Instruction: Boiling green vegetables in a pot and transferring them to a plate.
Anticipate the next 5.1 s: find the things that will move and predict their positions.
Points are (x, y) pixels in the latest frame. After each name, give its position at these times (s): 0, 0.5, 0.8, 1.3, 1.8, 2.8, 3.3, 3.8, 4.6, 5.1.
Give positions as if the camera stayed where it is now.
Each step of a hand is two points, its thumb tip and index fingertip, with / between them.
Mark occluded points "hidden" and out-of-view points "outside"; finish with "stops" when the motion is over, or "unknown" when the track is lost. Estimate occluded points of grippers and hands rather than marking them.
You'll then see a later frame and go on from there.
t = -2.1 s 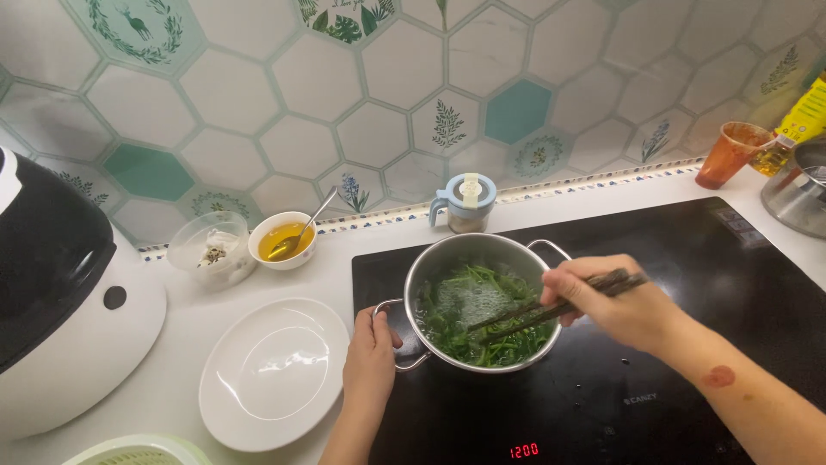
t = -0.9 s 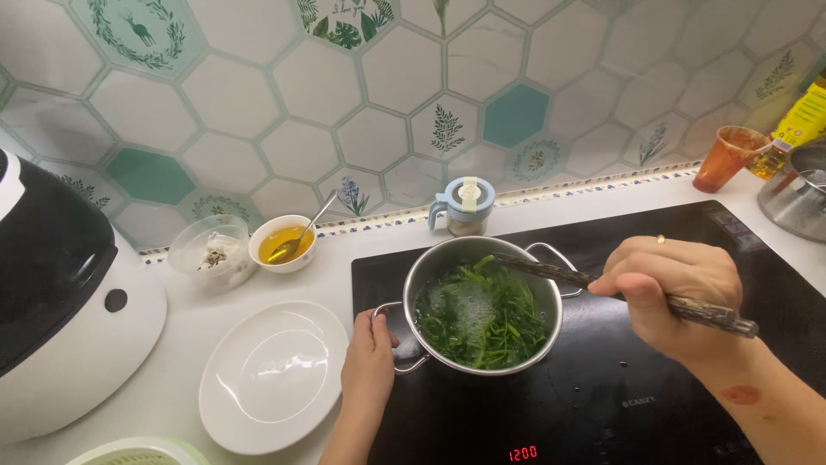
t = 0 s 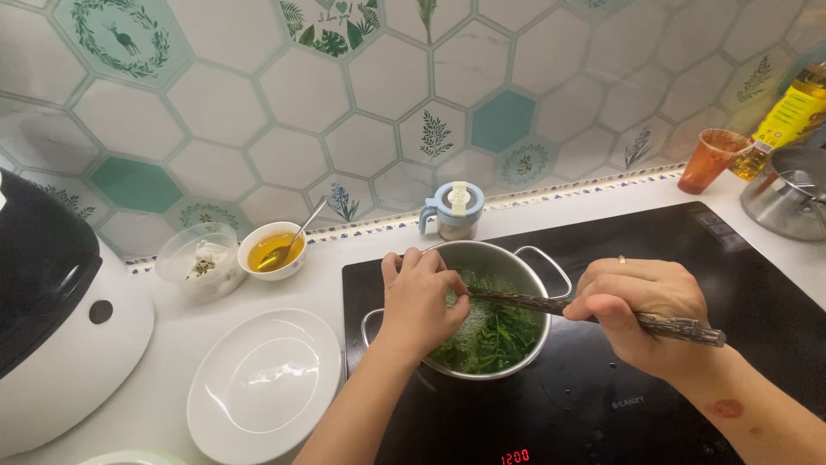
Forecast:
pair of dark chopsticks: (594, 314) (572, 313) (546, 317) (551, 295) (562, 288) (569, 287) (535, 310) (530, 301) (566, 290) (539, 313)
bunch of leafy green vegetables: (485, 329) (485, 329) (485, 329) (485, 329) (461, 322) stops
left hand: (462, 300)/(459, 299) (453, 303)/(444, 303) (439, 297)/(432, 298) (379, 321)/(353, 299) (366, 325)/(368, 318) stops
right hand: (587, 301)/(580, 310) (566, 297)/(560, 312) (532, 301)/(543, 316) (542, 291)/(535, 285) (546, 275)/(546, 281) (551, 280)/(555, 285) (510, 313)/(510, 308) (518, 279)/(515, 286) (543, 282)/(548, 289) (518, 313)/(515, 312)

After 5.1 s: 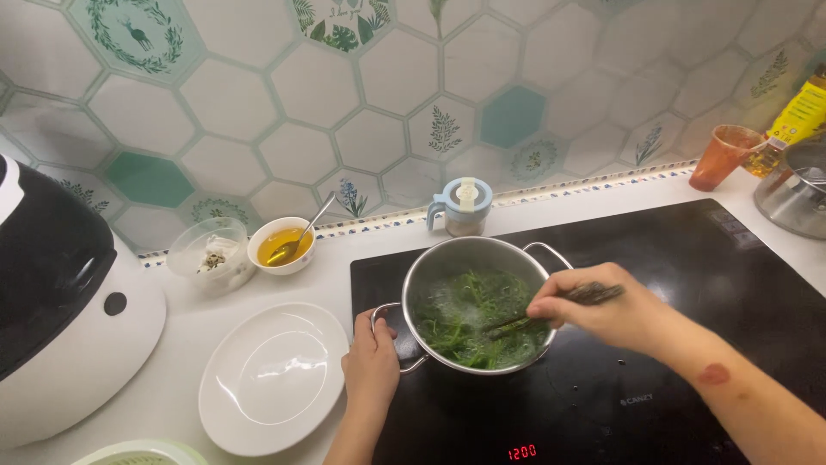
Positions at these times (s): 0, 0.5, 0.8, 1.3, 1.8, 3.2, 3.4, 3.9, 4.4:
pair of dark chopsticks: (552, 311) (547, 307) (562, 289) (570, 285) (530, 326) (606, 251) (606, 265) (588, 276) (601, 269)
bunch of leafy green vegetables: (479, 320) (477, 319) (479, 321) (479, 320) (479, 322) (468, 279) (479, 305) (486, 321) (478, 323)
right hand: (531, 312)/(528, 311) (534, 315)/(529, 306) (551, 286)/(549, 286) (568, 254)/(556, 268) (510, 299)/(515, 317) (688, 207)/(644, 237) (677, 215)/(634, 249) (574, 235)/(579, 266) (575, 228)/(581, 262)

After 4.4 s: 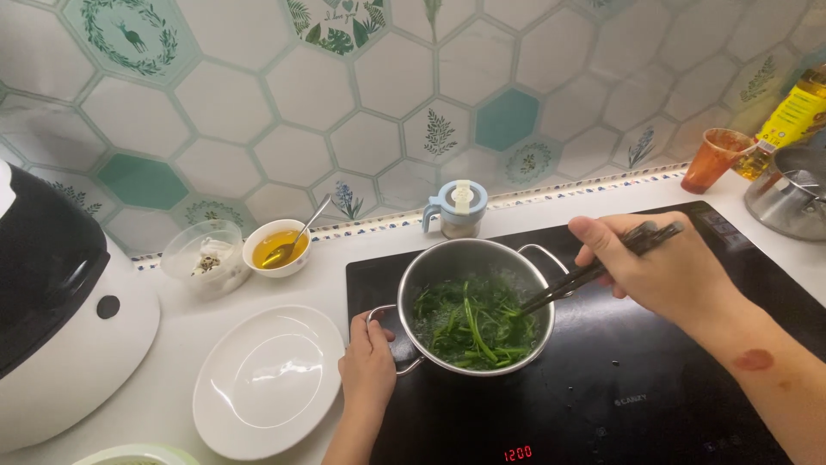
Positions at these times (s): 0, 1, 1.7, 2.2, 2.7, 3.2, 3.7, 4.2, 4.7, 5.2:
pair of dark chopsticks: (596, 270) (554, 311) (514, 322) (578, 281) (565, 305) (527, 319) (577, 287) (576, 292) (568, 293) (550, 334)
right hand: (570, 230)/(577, 264) (536, 302)/(549, 305) (506, 316)/(503, 318) (563, 259)/(570, 275) (556, 286)/(553, 297) (512, 297)/(507, 309) (568, 245)/(567, 270) (571, 253)/(560, 281) (544, 267)/(555, 289) (533, 305)/(541, 328)

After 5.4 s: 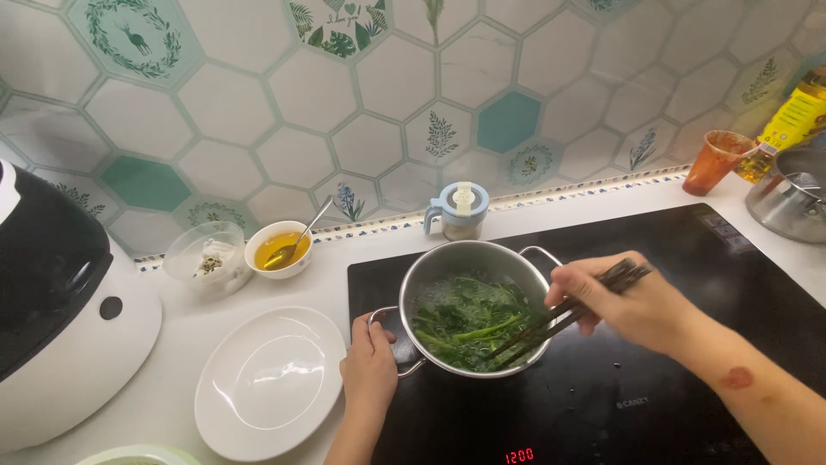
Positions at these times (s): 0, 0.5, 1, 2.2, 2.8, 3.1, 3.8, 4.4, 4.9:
pair of dark chopsticks: (568, 315) (578, 306) (567, 315) (576, 316) (542, 318) (542, 285) (530, 310) (532, 310) (539, 297)
left hand: (374, 324)/(381, 319) (374, 324)/(379, 318) (377, 324)/(379, 319) (462, 308)/(458, 308) (388, 313)/(367, 289) (375, 316)/(378, 310) (376, 318)/(375, 320) stops
right hand: (558, 283)/(557, 309) (560, 298)/(572, 300) (552, 321)/(565, 314) (574, 291)/(570, 315) (528, 318)/(524, 312) (543, 264)/(534, 270) (518, 313)/(515, 302) (523, 305)/(520, 306) (541, 286)/(534, 288)

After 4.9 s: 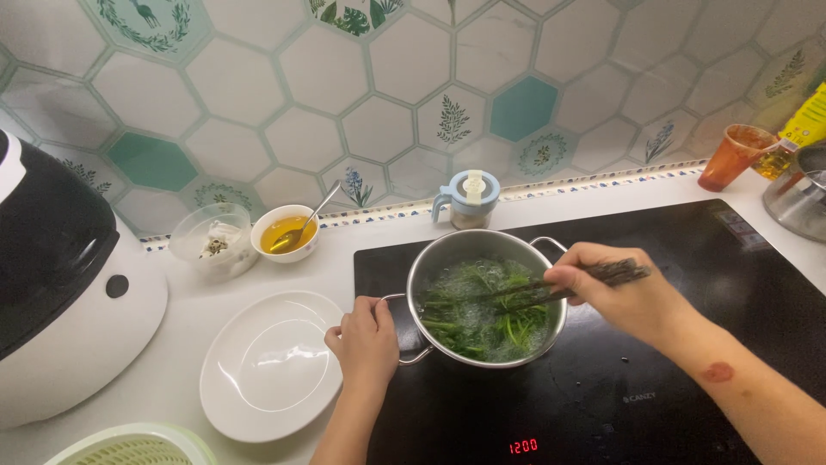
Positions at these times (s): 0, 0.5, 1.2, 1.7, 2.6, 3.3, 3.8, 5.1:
pair of dark chopsticks: (552, 289) (544, 298) (603, 258) (523, 314) (586, 277) (620, 241) (653, 249) (558, 316)
bunch of leafy green vegetables: (487, 313) (482, 314) (484, 312) (481, 313) (474, 300) (474, 272) (486, 307) (482, 315)
right hand: (555, 278)/(547, 280) (539, 264)/(533, 285) (593, 223)/(589, 244) (509, 299)/(501, 299) (645, 233)/(599, 268) (708, 201)/(647, 232) (648, 198)/(631, 239) (547, 322)/(537, 312)

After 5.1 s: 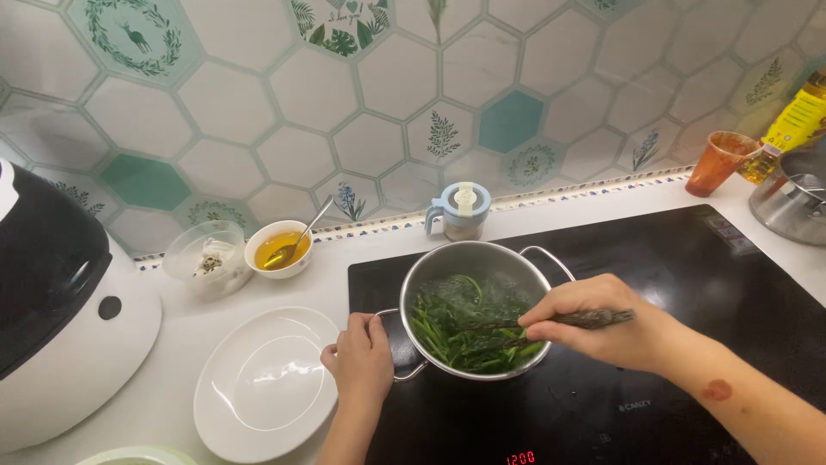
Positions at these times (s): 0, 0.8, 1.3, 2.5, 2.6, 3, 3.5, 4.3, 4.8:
pair of dark chopsticks: (549, 325) (525, 293) (527, 316) (549, 291) (525, 313) (546, 291) (563, 293) (524, 340) (524, 321)
right hand: (538, 332)/(528, 321) (525, 279)/(511, 279) (525, 302)/(515, 302) (546, 264)/(536, 274) (525, 295)/(518, 299) (543, 272)/(534, 281) (562, 263)/(550, 271) (516, 336)/(513, 338) (518, 313)/(518, 315)

